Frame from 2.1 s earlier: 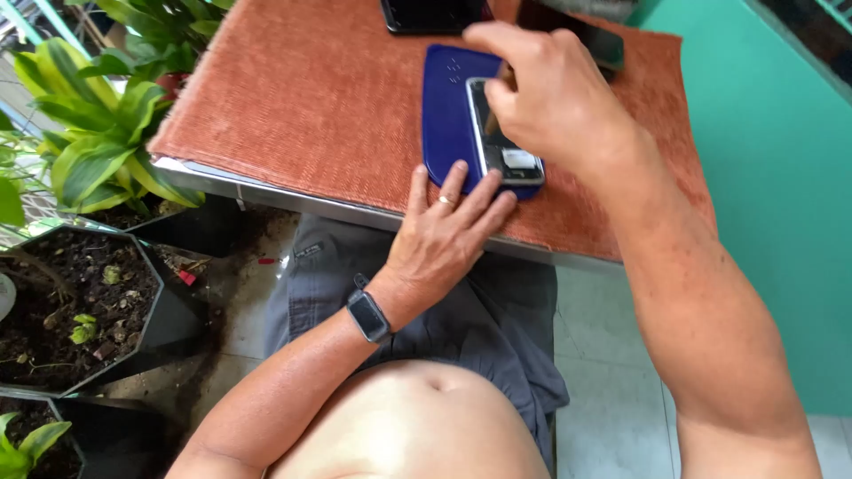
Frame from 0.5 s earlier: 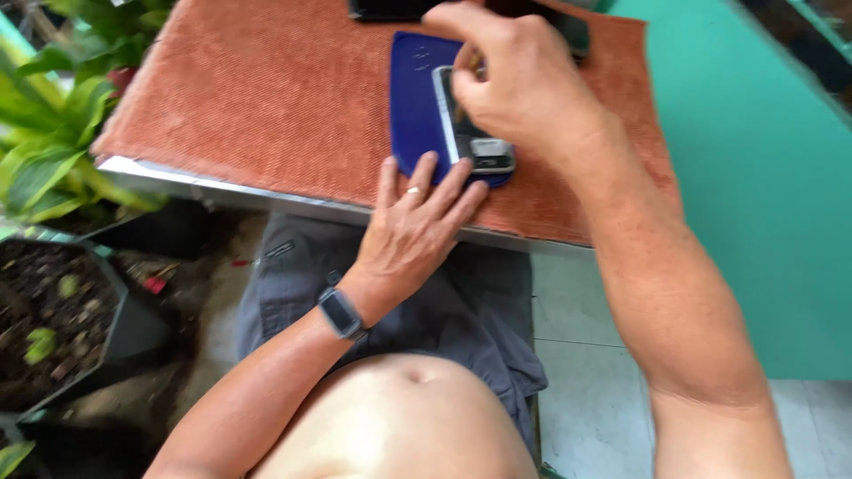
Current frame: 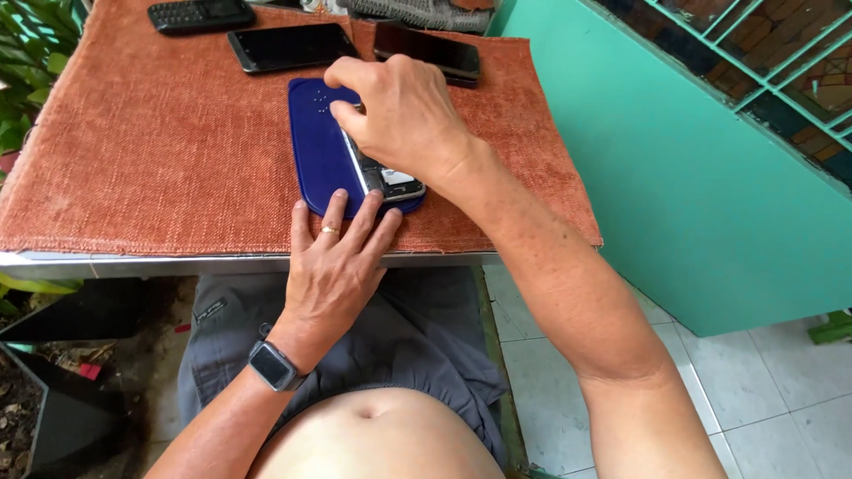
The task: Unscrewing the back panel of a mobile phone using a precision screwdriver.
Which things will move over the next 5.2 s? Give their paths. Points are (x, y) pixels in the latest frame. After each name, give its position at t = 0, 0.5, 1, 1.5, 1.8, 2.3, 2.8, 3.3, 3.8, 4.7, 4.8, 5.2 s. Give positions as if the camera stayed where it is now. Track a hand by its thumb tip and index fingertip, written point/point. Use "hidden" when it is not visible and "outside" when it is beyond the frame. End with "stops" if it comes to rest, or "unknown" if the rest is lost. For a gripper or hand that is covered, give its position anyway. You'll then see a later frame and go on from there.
left hand: (371, 257)/(396, 212) (372, 259)/(395, 210) (379, 248)/(396, 211) (373, 235)/(396, 211) (374, 237)/(397, 212) stops
right hand: (338, 103)/(333, 84) (351, 113)/(295, 72) (354, 102)/(312, 89) (358, 107)/(308, 84) (362, 97)/(321, 84) (352, 104)/(322, 89) (366, 116)/(311, 76) (346, 104)/(322, 90) (370, 112)/(322, 75) (375, 117)/(361, 118) (376, 113)/(361, 115) (375, 112)/(365, 112)

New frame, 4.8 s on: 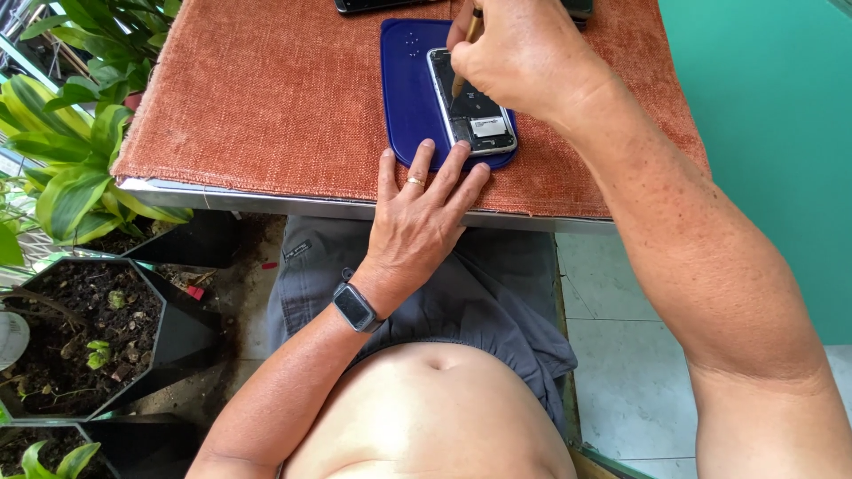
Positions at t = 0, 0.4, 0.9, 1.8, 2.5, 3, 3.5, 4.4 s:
left hand: (461, 196)/(483, 168) (462, 193)/(483, 168) (463, 195)/(482, 168) (462, 194)/(483, 169) (456, 198)/(482, 167) (457, 197)/(482, 168) (454, 201)/(482, 169) (464, 238)/(482, 177)
right hand: (473, 55)/(456, 58) (471, 55)/(461, 54) (473, 51)/(462, 57) (477, 34)/(484, 53) (475, 30)/(484, 44) (473, 29)/(485, 46) (474, 38)/(475, 48) unknown

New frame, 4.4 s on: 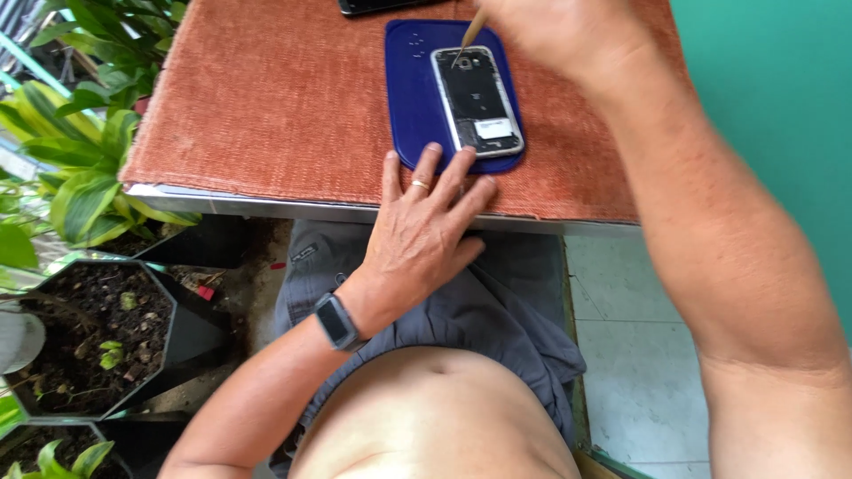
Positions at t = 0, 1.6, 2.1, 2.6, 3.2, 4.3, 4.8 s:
brass precision screwdriver: hidden hidden (592, 53) (544, 112) (520, 93) (473, 77) (476, 76)
left hand: (473, 242)/(491, 181) (389, 16)/(368, 33) (469, 194)/(448, 149) (481, 206)/(452, 151) (483, 218)/(466, 158) stops

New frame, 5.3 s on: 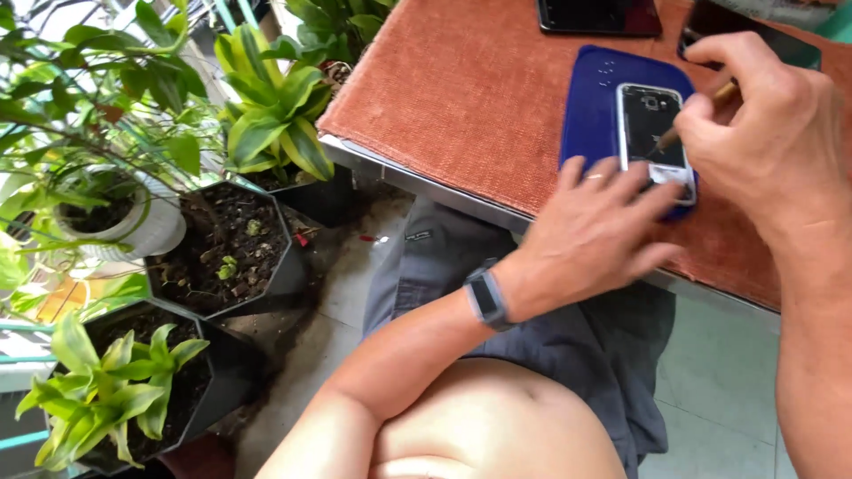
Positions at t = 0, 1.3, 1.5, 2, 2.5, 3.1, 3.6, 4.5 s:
left hand: (684, 252)/(672, 195) (662, 280)/(653, 223) (664, 278)/(652, 222) (660, 271)/(648, 222) stops
right hand: (711, 93)/(696, 56) (699, 91)/(677, 58) (693, 90)/(681, 56) (700, 90)/(685, 61) (694, 84)/(689, 68) (697, 101)/(670, 63) (696, 84)/(680, 64) (688, 84)/(681, 63)

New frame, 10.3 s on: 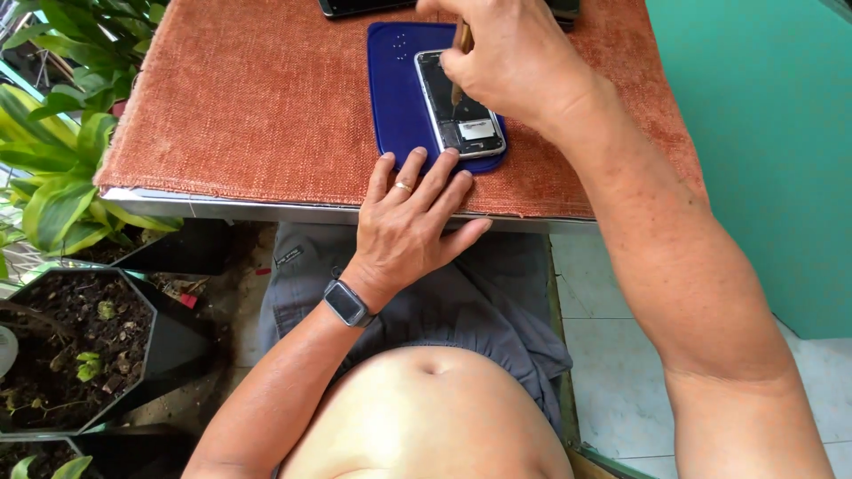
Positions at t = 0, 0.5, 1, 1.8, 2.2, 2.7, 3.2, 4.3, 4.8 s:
right hand: (460, 53)/(423, 15) (457, 40)/(439, 13) (471, 51)/(478, 44) (450, 52)/(429, 13) (450, 49)/(437, 13) (455, 50)/(416, 16) (455, 53)/(415, 20) (459, 44)/(439, 18) (445, 44)/(436, 9)

